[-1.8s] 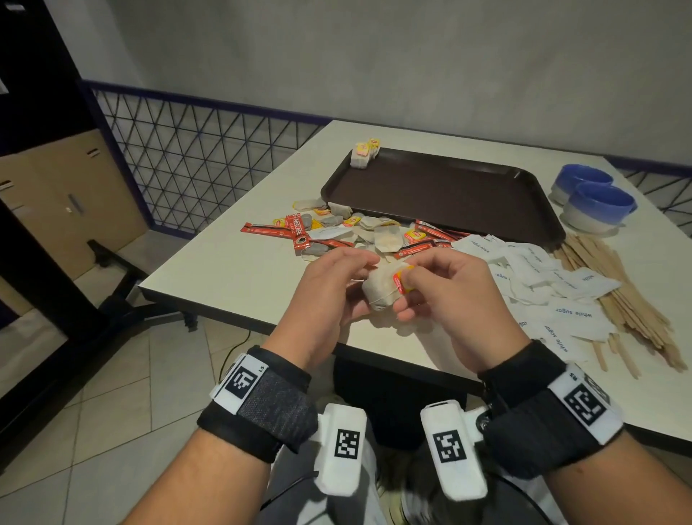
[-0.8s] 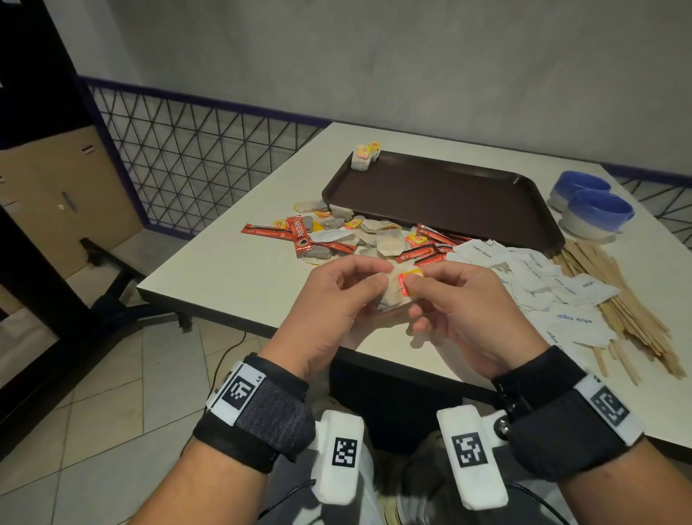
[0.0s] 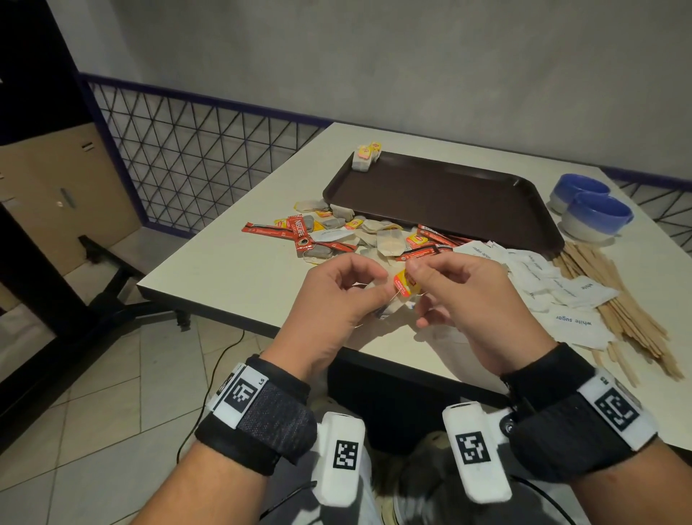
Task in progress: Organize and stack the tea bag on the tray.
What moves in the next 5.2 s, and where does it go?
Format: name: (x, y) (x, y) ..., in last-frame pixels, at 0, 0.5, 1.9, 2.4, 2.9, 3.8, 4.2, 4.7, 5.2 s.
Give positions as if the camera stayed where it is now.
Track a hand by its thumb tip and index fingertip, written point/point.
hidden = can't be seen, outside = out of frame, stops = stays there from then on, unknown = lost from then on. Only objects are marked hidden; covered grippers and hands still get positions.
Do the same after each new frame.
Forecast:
white tea bag bundle with yellow tag: (398, 291) (393, 293) hidden hidden hidden hidden (360, 162) stops
Lipton tea bag with yellow tag: hidden hidden (340, 234) (340, 234) (340, 234) (306, 200) (298, 240) (291, 237) (292, 240)
Lipton tea bag with yellow tag: (310, 206) (310, 206) (310, 206) (310, 206) (310, 206) hidden hidden (316, 214) (321, 214)
right hand: (410, 266)/(404, 272) (399, 278)/(401, 286) unknown

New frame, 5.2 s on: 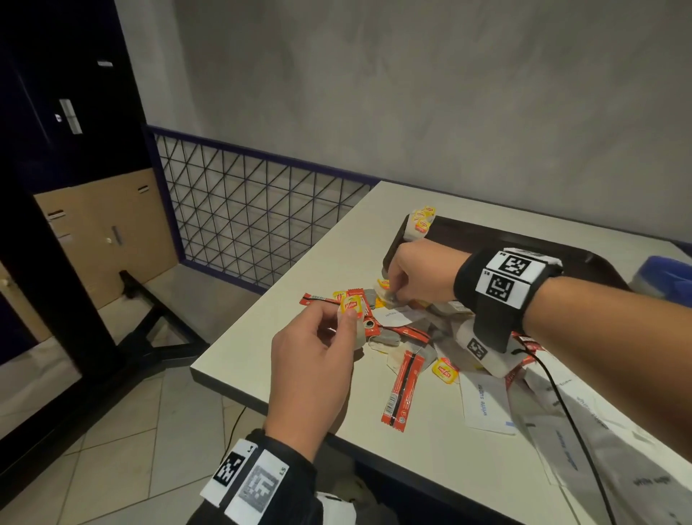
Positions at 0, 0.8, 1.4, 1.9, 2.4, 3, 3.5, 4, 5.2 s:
Lipton tea bag with yellow tag: (355, 318) (429, 347) (472, 385) (490, 421) (491, 428) (487, 413) (482, 409) (504, 436) (514, 456)
Lipton tea bag with yellow tag: (385, 289) (437, 347) (467, 384) (488, 418) (493, 434) (508, 441) (518, 462) (511, 446) (514, 458)
left hand: (353, 310)/(359, 317) (432, 343)/(449, 364) (496, 387)/(500, 420) (503, 403)/(518, 417) (521, 420)/(516, 426) (513, 411)/(508, 418) (494, 399)/(493, 400) (527, 428)/(515, 418) (541, 454)/(535, 451)
right hand: (395, 292)/(393, 295) (477, 377)/(471, 376) (537, 404)/(530, 400) (538, 417)/(523, 427) (542, 436)/(530, 423) (571, 457)/(546, 432) (562, 475)/(563, 464) (568, 457)/(545, 407) (546, 448)/(543, 427)

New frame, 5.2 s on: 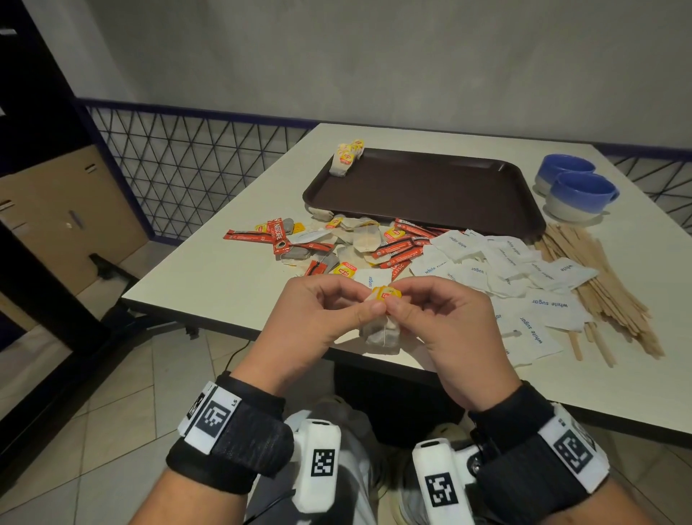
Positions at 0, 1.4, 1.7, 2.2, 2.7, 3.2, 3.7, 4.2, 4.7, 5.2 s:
Lipton tea bag with yellow tag: (379, 317) (365, 249) (351, 158) (335, 168) stops
Lipton tea bag with yellow tag: (384, 320) (366, 250) (352, 160) (335, 169) stops
pair of Lipton tea bags: (368, 238) (368, 238) (368, 238) (368, 238) (368, 238) (368, 238) (368, 238) (362, 239) (372, 245) (367, 218)
left hand: (382, 305)/(378, 303) (261, 236)/(268, 242) (256, 233)/(258, 249) (245, 240)/(244, 257) (246, 245)/(244, 259) (243, 243)/(241, 258) (247, 247)/(244, 262) (244, 247)/(247, 262) (244, 245)/(248, 260) (296, 239)/(300, 245)
right hand: (392, 303)/(392, 288) (372, 250)/(370, 250) (351, 156)/(353, 153) (340, 172)/(337, 167) (334, 180)/(343, 172) (336, 182)/(340, 173) (331, 161)/(340, 162) (358, 259)/(370, 237) (373, 214)/(375, 224) (373, 208)/(377, 220)

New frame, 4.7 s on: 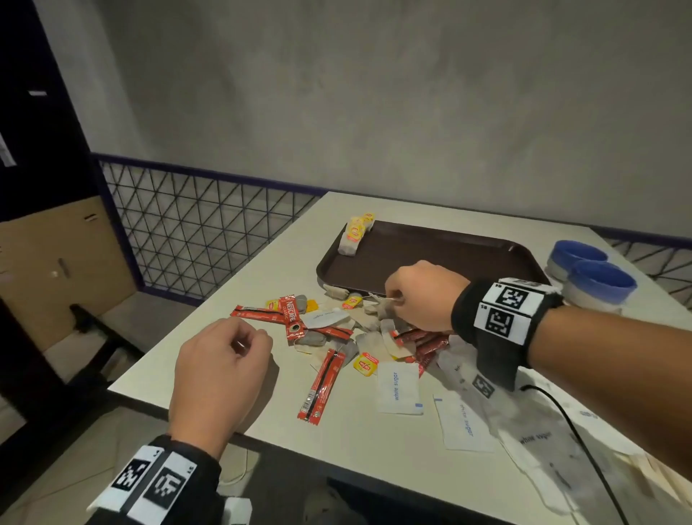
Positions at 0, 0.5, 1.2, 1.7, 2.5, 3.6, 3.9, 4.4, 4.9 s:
pair of Lipton tea bags: (394, 331) (398, 313) (391, 373) (414, 395) (425, 408) (418, 412) (422, 414) (417, 416) (414, 415)
left hand: (257, 331)/(261, 350) (322, 335)/(327, 342) (398, 380)/(398, 363) (395, 383)/(419, 385) (386, 378)/(402, 368) (404, 396)/(407, 379) (405, 395)/(413, 385) (405, 396)/(409, 383) (400, 394)/(405, 381)
right hand: (395, 299)/(397, 309) (406, 302)/(409, 315) (422, 384)/(414, 362) (436, 373)/(426, 375) (439, 403)/(449, 406) (427, 394)/(426, 388) (430, 395)/(429, 389) (426, 398)/(426, 376) (418, 407)/(412, 403)

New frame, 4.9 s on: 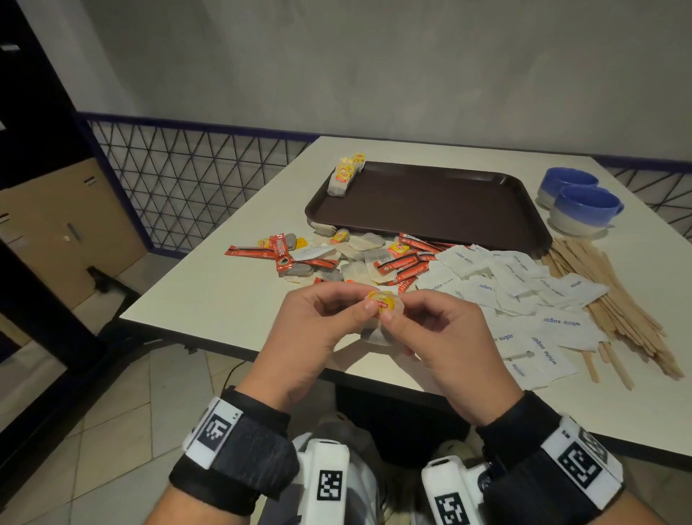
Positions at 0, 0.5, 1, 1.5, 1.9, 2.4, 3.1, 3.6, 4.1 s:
pair of Lipton tea bags: (382, 317) (376, 321) (364, 257) (332, 176) (330, 186) stops
Lipton tea bag with yellow tag: (346, 245) (346, 245) (346, 245) (346, 245) (346, 245) (346, 245) (346, 245) (342, 243) (399, 222)
tea bag with loose string and yellow tag: (367, 241) (367, 241) (367, 241) (367, 241) (367, 241) (367, 241) hidden hidden (387, 233)
left hand: (373, 305)/(379, 294) (370, 303)/(378, 294) (235, 254)/(244, 251) (250, 259)/(258, 266) (244, 261)/(250, 254) (242, 260)/(247, 259) (242, 257)/(252, 260) (240, 257)/(251, 260) (242, 255)/(250, 253)
right hand: (388, 313)/(383, 311) (381, 316)/(372, 330) (365, 258)/(379, 280) (341, 180)/(348, 172) (336, 190)/(341, 180) (337, 194)/(342, 190) (337, 254)/(363, 251) (350, 244)/(361, 245) (398, 234)/(389, 235)

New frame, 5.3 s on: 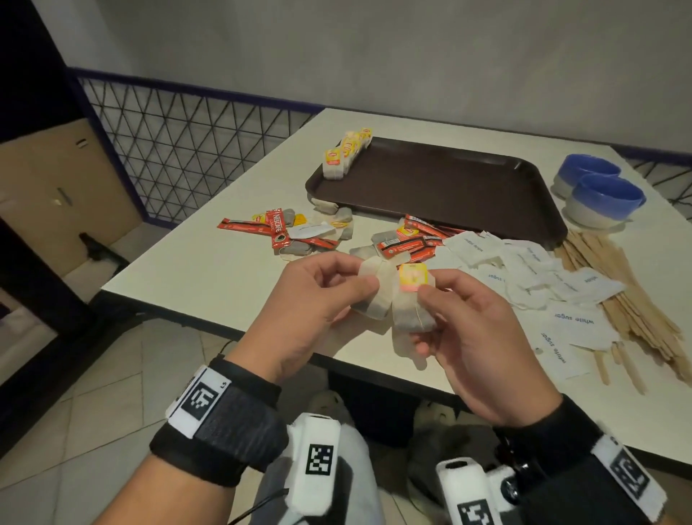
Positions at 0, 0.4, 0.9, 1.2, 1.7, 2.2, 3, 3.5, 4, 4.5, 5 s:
Lipton tea bag with yellow tag: (412, 298) (446, 297) (410, 299) (405, 302) hidden hidden (383, 310) (383, 310) (383, 310) (383, 310) hidden
tea bag with loose string and yellow tag: (375, 287) (368, 277) (364, 275) (351, 274) (314, 254) (411, 247) (354, 224) (326, 261) (371, 300) (396, 312) (396, 322)
left hand: (378, 281)/(379, 276) (365, 272)/(367, 269) (359, 271)/(360, 258) (339, 253)/(348, 259) (317, 224)/(312, 250) (429, 171)/(414, 239) (326, 162)/(406, 224) (319, 195)/(328, 252) (366, 269)/(390, 306) (398, 288)/(393, 326) (401, 295)/(401, 336)
right hand: (423, 289)/(409, 285) (446, 289)/(451, 294) (405, 303)/(420, 256) (407, 304)/(404, 294) (376, 326)/(367, 308) (437, 297)/(412, 265) (402, 310)/(398, 303) (412, 305)/(411, 292) (435, 286)/(441, 300) (434, 288)/(439, 303) (440, 295)/(431, 274)

